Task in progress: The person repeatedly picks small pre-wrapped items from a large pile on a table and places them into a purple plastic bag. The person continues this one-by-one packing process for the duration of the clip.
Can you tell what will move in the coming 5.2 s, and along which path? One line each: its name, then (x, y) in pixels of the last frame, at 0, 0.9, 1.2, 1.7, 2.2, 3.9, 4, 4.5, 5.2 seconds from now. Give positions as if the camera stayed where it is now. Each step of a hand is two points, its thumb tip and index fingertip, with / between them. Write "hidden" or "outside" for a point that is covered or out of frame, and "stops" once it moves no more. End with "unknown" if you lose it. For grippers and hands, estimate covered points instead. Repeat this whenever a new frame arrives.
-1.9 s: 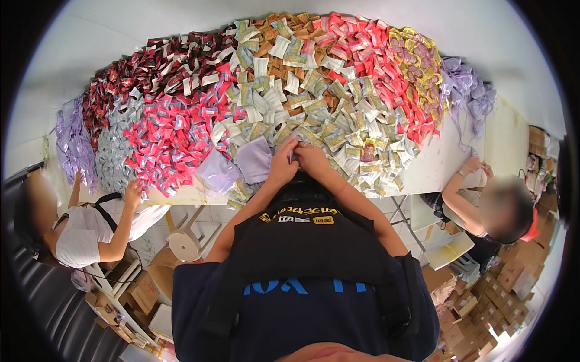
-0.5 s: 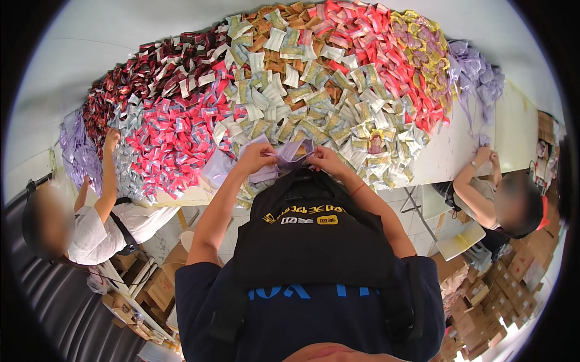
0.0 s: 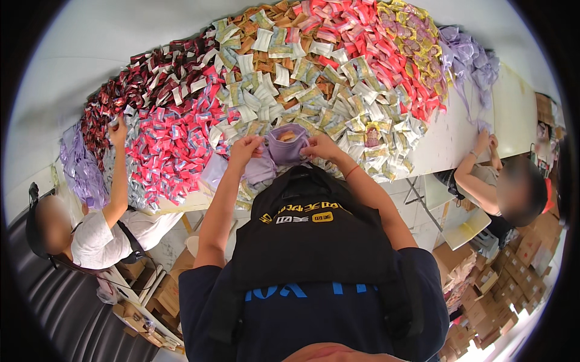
purple drawstring pouch: (287, 145) (327, 144) hidden hidden hidden hidden hidden hidden hidden
purple drawstring pouch: (259, 167) (259, 167) (254, 158) (249, 155) (285, 141) (294, 142) (295, 143) (303, 138) (312, 135)
bunch of small wrapped packets: hidden hidden hidden hidden (313, 95) (403, 99) (338, 128) (307, 150) hidden
left hand: (260, 138)/(262, 140) (245, 148)/(248, 148) (259, 178)/(253, 168) (238, 162)/(237, 157) (270, 140)/(269, 139) (275, 145)/(272, 142) (278, 144)/(275, 140) (295, 150)/(294, 148) (299, 142)/(297, 141)
right hand: (301, 147)/(306, 151) (390, 120)/(384, 126) (382, 121)/(391, 106) (319, 100)/(319, 91) (312, 102)/(314, 91) (397, 95)/(400, 96) (333, 132)/(329, 126) (305, 141)/(302, 142) (371, 137)/(377, 139)

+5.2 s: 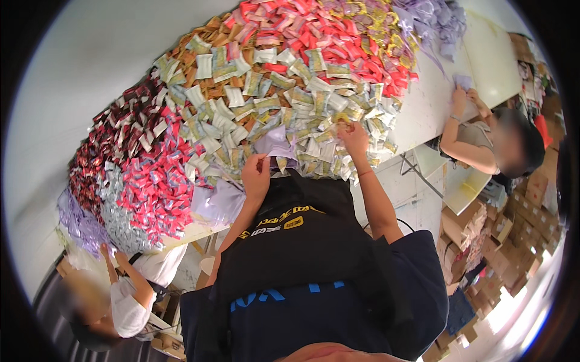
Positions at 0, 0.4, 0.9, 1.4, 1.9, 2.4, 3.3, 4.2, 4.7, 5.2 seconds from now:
purple drawstring pouch: (276, 149) (271, 147) (265, 140) (275, 149) (274, 161) (265, 164) hidden hidden hidden hidden
purple drawstring pouch: (227, 201) (227, 201) (227, 201) (227, 201) (227, 201) (227, 201) (225, 195) (250, 158) (256, 154) (256, 154)
bunch of small wrapped packets: hidden hidden hidden hidden hidden hidden hidden (290, 81) (355, 43) (390, 61)
left hand: (267, 159)/(265, 158) (279, 161)/(279, 159) (277, 159)/(277, 160) (273, 163)/(261, 150) (259, 165)/(258, 180) (226, 175)/(233, 189) (224, 208)/(221, 206) (227, 172)/(226, 170) (241, 165)/(240, 162) (243, 167)/(241, 164)
right hand: (342, 128)/(348, 128) (285, 159)/(289, 158) (286, 151)/(293, 136) (282, 149)/(288, 141) (293, 154)/(301, 161) (310, 143)/(314, 157) (274, 130)/(266, 122) (286, 84)/(290, 72) (349, 42)/(355, 37) (382, 63)/(386, 61)

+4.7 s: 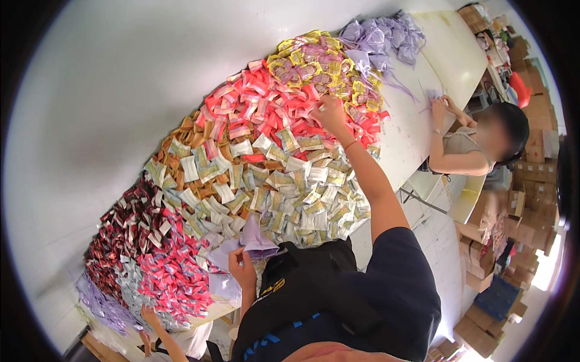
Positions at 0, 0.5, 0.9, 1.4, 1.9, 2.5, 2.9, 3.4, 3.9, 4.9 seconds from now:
purple drawstring pouch: (256, 239) (258, 238) (262, 233) (262, 233) (274, 232) (268, 225) (266, 226) (267, 233) (276, 226) (275, 248)
bunch of small wrapped packets: (322, 106) (359, 111) (313, 208) (283, 236) hidden hidden hidden hidden hidden hidden
yellow and purple packet: hidden hidden hidden (327, 157) (327, 157) (329, 155) (278, 231) hidden hidden hidden
left hand: (245, 253)/(244, 251) (248, 253)/(246, 250) (253, 239)/(251, 238) (276, 249)/(276, 249) (274, 240)/(273, 240) (255, 233)/(254, 234) (263, 234)/(261, 234) (268, 240)/(266, 239) (282, 243)/(263, 236) (238, 253)/(245, 262)
right hand: (316, 107)/(320, 100) (353, 116)/(355, 111) (307, 212)/(308, 207) (265, 224)/(257, 228) (285, 238)/(286, 234) (333, 163)/(332, 151) (297, 223)/(293, 220) (276, 233)/(261, 220) (279, 218)/(290, 224) (307, 217)/(314, 229)

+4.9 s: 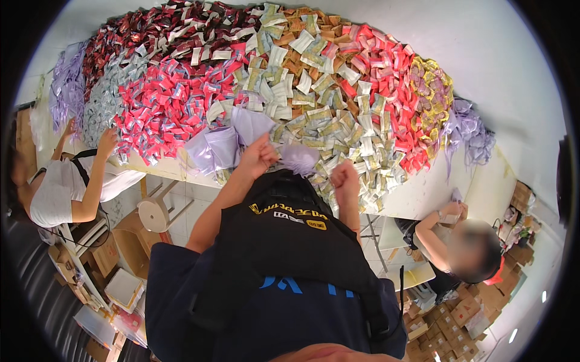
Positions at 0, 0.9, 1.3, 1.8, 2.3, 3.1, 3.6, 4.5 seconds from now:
purple drawstring pouch: (251, 125) (260, 136) (278, 135) (289, 140) (291, 143) (294, 151) (305, 174) (297, 179)
bunch of small wrapped packets: hidden (348, 106) (388, 100) (424, 128) (415, 133) (303, 178) (304, 189) hidden
left hand: (261, 133)/(261, 145) (252, 125)/(254, 119) (268, 128)/(270, 123) (280, 141)/(277, 130) (276, 146)/(278, 140) (312, 172)/(312, 170) (297, 177)/(294, 176) (292, 168)/(289, 166)
right hand: (351, 160)/(349, 173) (344, 112)/(349, 106) (378, 97)/(384, 101) (420, 121)/(418, 127) (408, 138)/(409, 138) (304, 152)/(301, 160) (310, 187)/(305, 180) (305, 182)/(307, 171)

